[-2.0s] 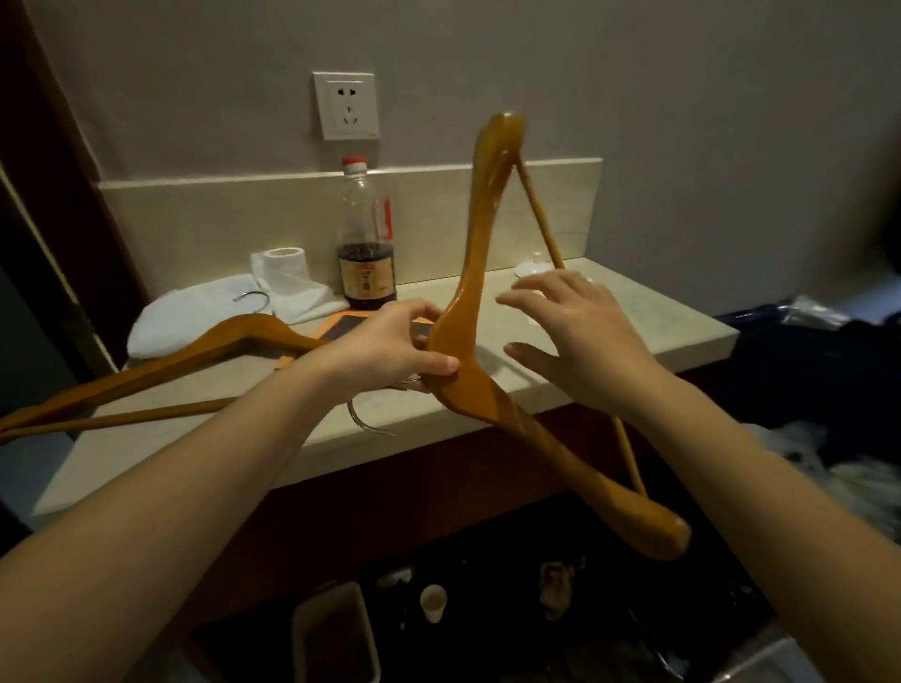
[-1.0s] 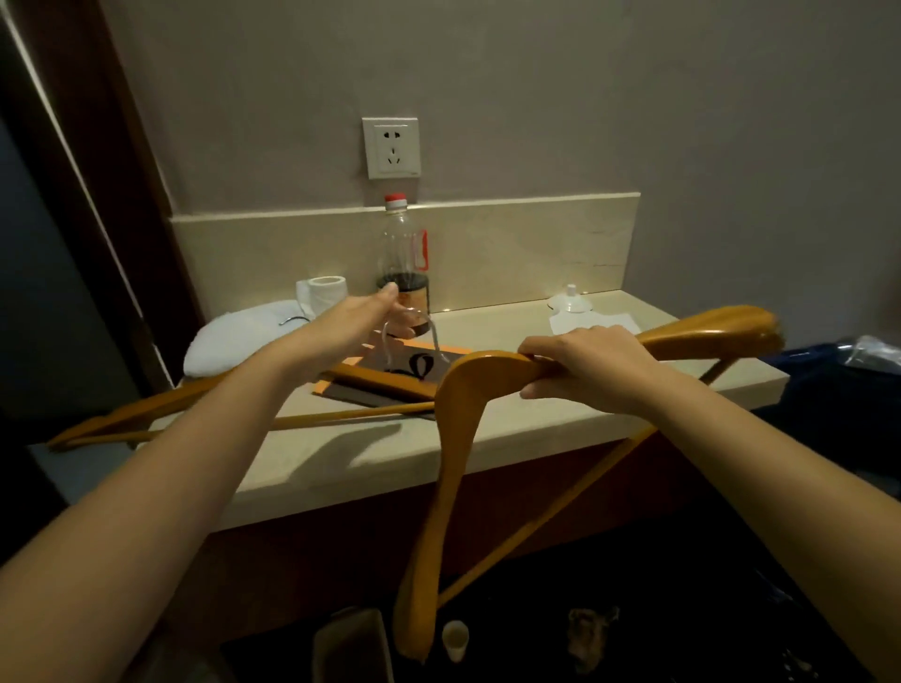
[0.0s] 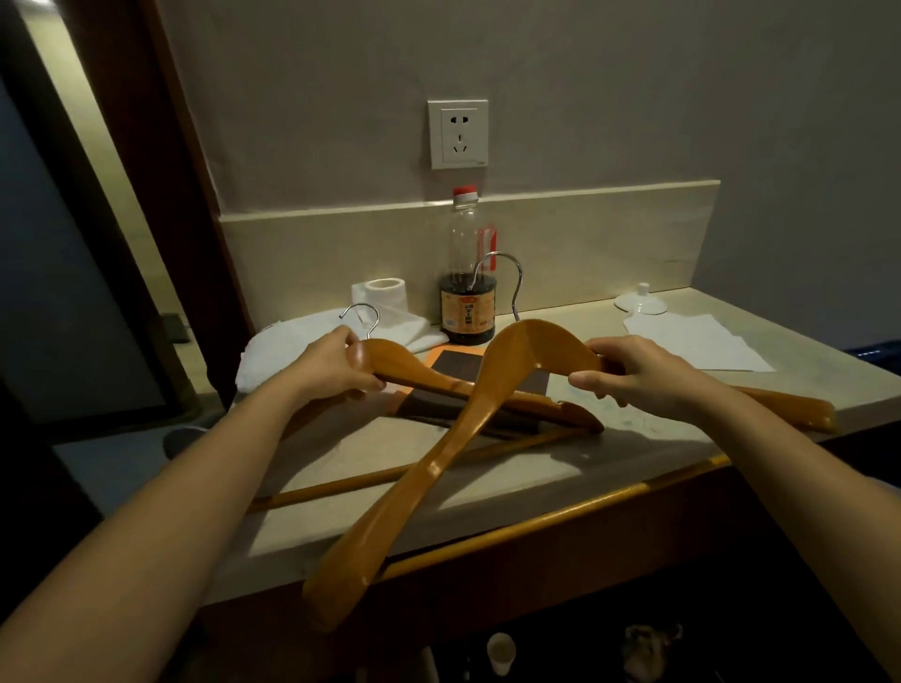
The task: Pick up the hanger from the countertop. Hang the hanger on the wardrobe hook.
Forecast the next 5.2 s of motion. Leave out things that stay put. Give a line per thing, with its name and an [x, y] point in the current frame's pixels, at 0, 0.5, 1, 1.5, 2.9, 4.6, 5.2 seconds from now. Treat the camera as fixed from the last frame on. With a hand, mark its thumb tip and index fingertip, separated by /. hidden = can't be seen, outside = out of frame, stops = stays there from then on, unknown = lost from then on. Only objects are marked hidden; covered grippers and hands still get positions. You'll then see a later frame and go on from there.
wide-shouldered wooden hanger: [529, 345] [532, 404] [534, 646] outside outside outside outside
slim wooden hanger: [366, 359] [356, 406] outside outside hidden hidden hidden
left hand: [387, 381]/[367, 345] [381, 419]/[370, 406] outside outside unknown
right hand: [562, 375]/[567, 367] [574, 440]/[571, 435] [603, 679]/outside outside outside outside outside

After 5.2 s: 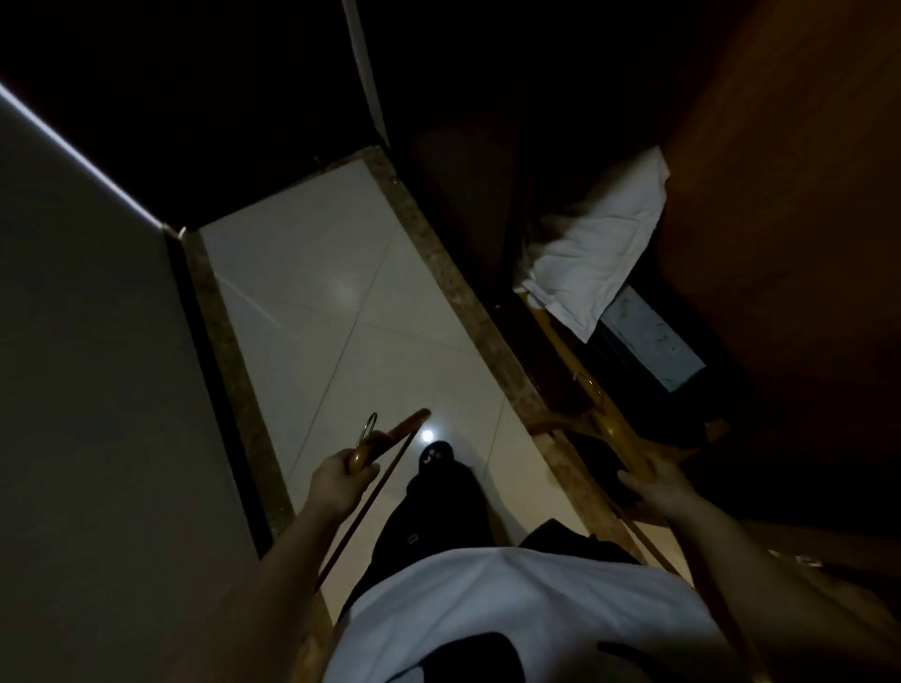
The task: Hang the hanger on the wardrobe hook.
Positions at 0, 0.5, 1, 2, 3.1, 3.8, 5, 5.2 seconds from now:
wide-shouldered wooden hanger: [605, 420] [589, 425] [646, 311] outside hidden hidden hidden hidden
slim wooden hanger: [366, 451] [366, 311] [476, 210] outside hidden hidden hidden hidden
left hand: [373, 464]/[370, 461] [370, 322]/[366, 320] [490, 224]/[482, 232] outside unknown
right hand: [612, 475]/[631, 455] [585, 477]/[596, 482] [670, 329]/[658, 336] outside unknown

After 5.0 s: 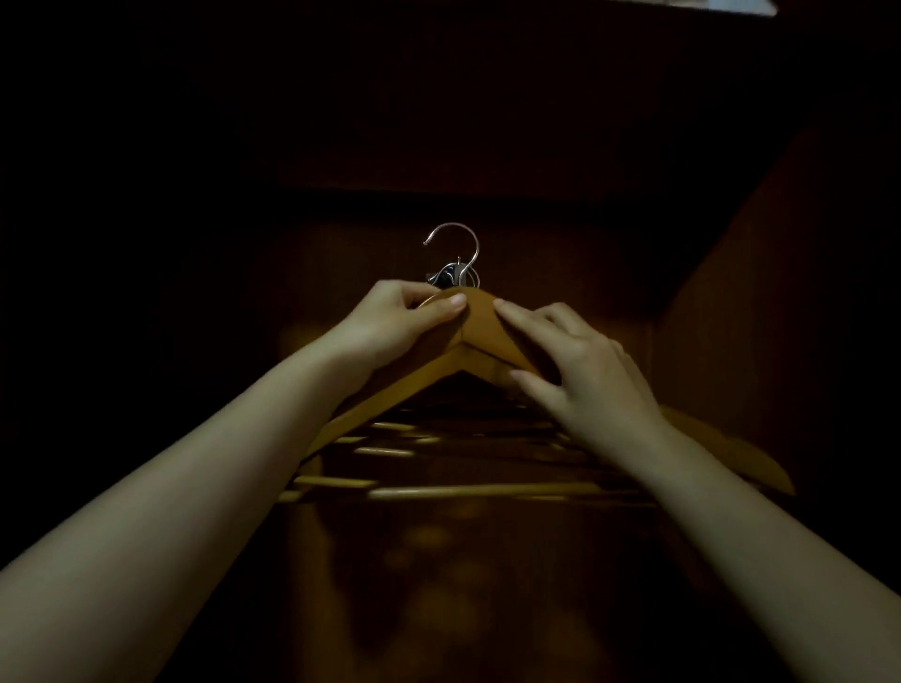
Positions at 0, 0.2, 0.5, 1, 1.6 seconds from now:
slim wooden hanger: [465, 317] [474, 311] [471, 321] [462, 333] [460, 339]
left hand: [460, 292]/[470, 299] [462, 344]/[442, 288] [422, 368]/[432, 315] [413, 382]/[415, 342] [397, 390]/[399, 343]
right hand: [506, 370]/[494, 283] [513, 357]/[506, 282] [505, 359]/[499, 292] [498, 374]/[492, 310] [511, 417]/[497, 336]

